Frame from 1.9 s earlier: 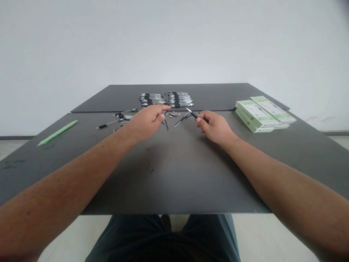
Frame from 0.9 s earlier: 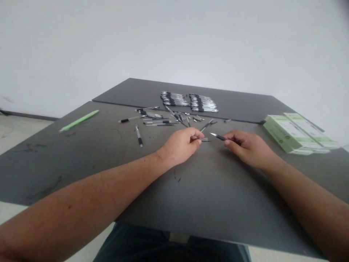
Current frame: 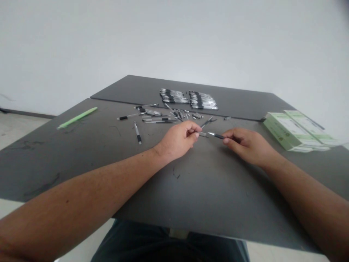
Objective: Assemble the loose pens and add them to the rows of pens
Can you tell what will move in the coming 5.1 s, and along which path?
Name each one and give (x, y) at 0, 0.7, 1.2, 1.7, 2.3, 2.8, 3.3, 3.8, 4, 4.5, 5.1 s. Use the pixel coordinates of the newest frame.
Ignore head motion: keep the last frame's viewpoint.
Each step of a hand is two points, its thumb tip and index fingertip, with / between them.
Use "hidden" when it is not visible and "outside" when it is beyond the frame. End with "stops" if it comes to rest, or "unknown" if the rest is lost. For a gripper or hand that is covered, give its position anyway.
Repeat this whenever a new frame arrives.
clear pen with black grip: (222, 138) (222, 139) (222, 139) (218, 142) (219, 142) (218, 142) (226, 126) (186, 102) (180, 104) hidden hidden
clear pen cap with black clip: (202, 134) (202, 134) (204, 136) (204, 140) (205, 140) (205, 139) (215, 122) hidden hidden hidden hidden
left hand: (197, 135)/(201, 132) (198, 135)/(200, 132) (199, 137)/(200, 134) (200, 142)/(203, 138) (200, 143)/(204, 140) (201, 142)/(202, 135) (198, 140)/(200, 135) (200, 143)/(204, 140) (201, 143)/(205, 141) stops
right hand: (224, 140)/(220, 141) (224, 142)/(220, 143) (224, 142)/(220, 143) (220, 144)/(216, 145) (221, 144)/(217, 146) (221, 144)/(217, 145) (230, 128)/(225, 128) (190, 104)/(187, 105) (183, 105)/(181, 106) (182, 105)/(182, 104) (171, 111)/(171, 108)

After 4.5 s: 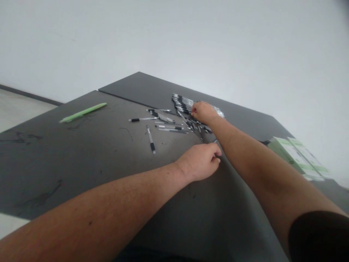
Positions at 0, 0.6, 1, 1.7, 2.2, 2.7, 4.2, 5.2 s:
clear pen barrel with black grip: (184, 119) (180, 117) (212, 106) (253, 145) (253, 144) (254, 142) (243, 150) (239, 153)
left hand: (217, 160)/(220, 159) (217, 160)/(219, 160) (218, 160)/(220, 163) (214, 162)/(217, 164) (210, 141)/(211, 141) (210, 136)/(209, 135) (202, 140)/(198, 139) (202, 143)/(198, 142)
right hand: (193, 114)/(193, 113) (183, 119)/(182, 116) (210, 109)/(207, 108) (251, 144)/(244, 140) (246, 145)/(242, 142) (247, 143)/(242, 141) (241, 151)/(231, 146) (239, 153)/(228, 148)

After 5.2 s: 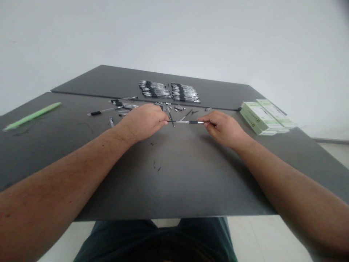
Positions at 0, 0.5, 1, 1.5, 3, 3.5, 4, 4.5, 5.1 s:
clear pen barrel with black grip: (202, 123) (198, 126) (201, 120) (204, 115) (200, 115) stops
left hand: (166, 122)/(166, 123) (172, 120)/(178, 99) (163, 118)/(169, 109) (163, 110)/(166, 108) (175, 110)/(175, 112) (174, 109)/(176, 111) (171, 107)/(173, 108) (172, 110)/(174, 112) (172, 107)/(174, 108)
right hand: (205, 124)/(196, 122) (200, 129)/(193, 127) (198, 126)/(201, 122) (202, 120)/(204, 116) (202, 121)/(201, 117) stops

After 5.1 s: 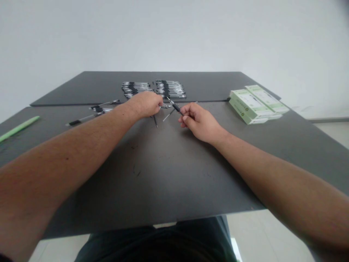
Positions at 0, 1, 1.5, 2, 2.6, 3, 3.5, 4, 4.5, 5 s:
clear pen barrel with black grip: (181, 112) (180, 113) (179, 114) (181, 112) (178, 122) (178, 124) (176, 127) stops
small silver pen tip: hidden hidden hidden (163, 107) (149, 122) (154, 126) (157, 129) (158, 130) (158, 131) (159, 128)
left hand: (157, 106)/(160, 107) (157, 108)/(159, 107) (157, 109)/(159, 110) (156, 108)/(160, 106) (146, 123)/(146, 121) (146, 127)/(148, 127) (149, 129)/(152, 132) (150, 132)/(155, 133) (151, 131)/(155, 133) (156, 130)/(159, 126)
right hand: (183, 119)/(182, 115) (183, 120)/(180, 115) (182, 120)/(179, 115) (184, 119)/(181, 114) (183, 126)/(177, 125) (183, 128)/(175, 128) (183, 128)/(174, 128) (183, 129)/(173, 128) (181, 130)/(172, 130) (180, 131)/(177, 130)

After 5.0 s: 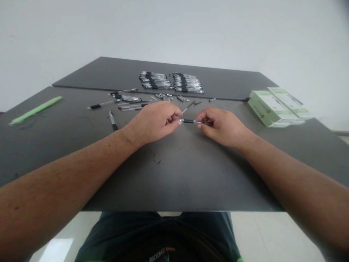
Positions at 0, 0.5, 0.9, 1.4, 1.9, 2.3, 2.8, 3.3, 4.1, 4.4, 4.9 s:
small silver pen tip: (181, 120) (180, 121) (181, 121) (182, 122) (182, 122) (183, 123) (183, 125) (186, 120) (185, 115) stops
left hand: (177, 122)/(180, 118) (178, 121)/(178, 122) (179, 122)/(178, 123) (179, 122)/(178, 123) (179, 122)/(179, 124) (180, 123)/(179, 125) (181, 125)/(180, 128) (150, 102)/(154, 100) (165, 102)/(165, 97) (164, 99)/(166, 97) (171, 100)/(170, 98)
right hand: (200, 126)/(196, 124) (199, 126)/(196, 124) (198, 126)/(195, 128) (197, 127)/(196, 127) (197, 127)/(196, 128) (197, 128)/(196, 130) (198, 130)/(196, 133) (200, 125)/(199, 126) (198, 121)/(197, 122) stops

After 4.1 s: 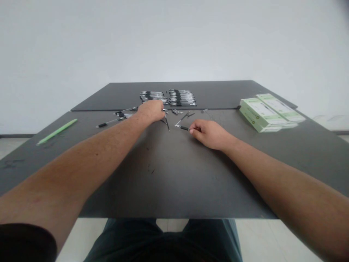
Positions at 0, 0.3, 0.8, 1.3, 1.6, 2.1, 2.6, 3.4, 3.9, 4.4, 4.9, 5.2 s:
clear pen barrel with black grip: (191, 130) (190, 129) (191, 129) (191, 131) (191, 131) (190, 132) (190, 131) (190, 130) (172, 108) (161, 105) hidden hidden
clear pen cap with black clip: hidden hidden (163, 118) (168, 122) (169, 123) (172, 127) (173, 129) (175, 128) (163, 108) hidden hidden hidden
left hand: (162, 116)/(162, 112) (161, 114)/(163, 112) (163, 115)/(161, 114) (166, 124)/(165, 121) (167, 126)/(166, 122) (169, 128)/(169, 125) (170, 128)/(171, 129) (170, 128)/(170, 129) (172, 134)/(174, 138) stops
right hand: (191, 131)/(190, 132) (190, 131)/(190, 132) (190, 131)/(190, 133) (191, 133)/(190, 134) (191, 133)/(190, 134) (190, 134)/(190, 135) (191, 133)/(189, 134) (192, 132)/(191, 133) (174, 107)/(172, 107) (163, 106)/(163, 106) (175, 102)/(174, 103) (198, 112)/(197, 113)

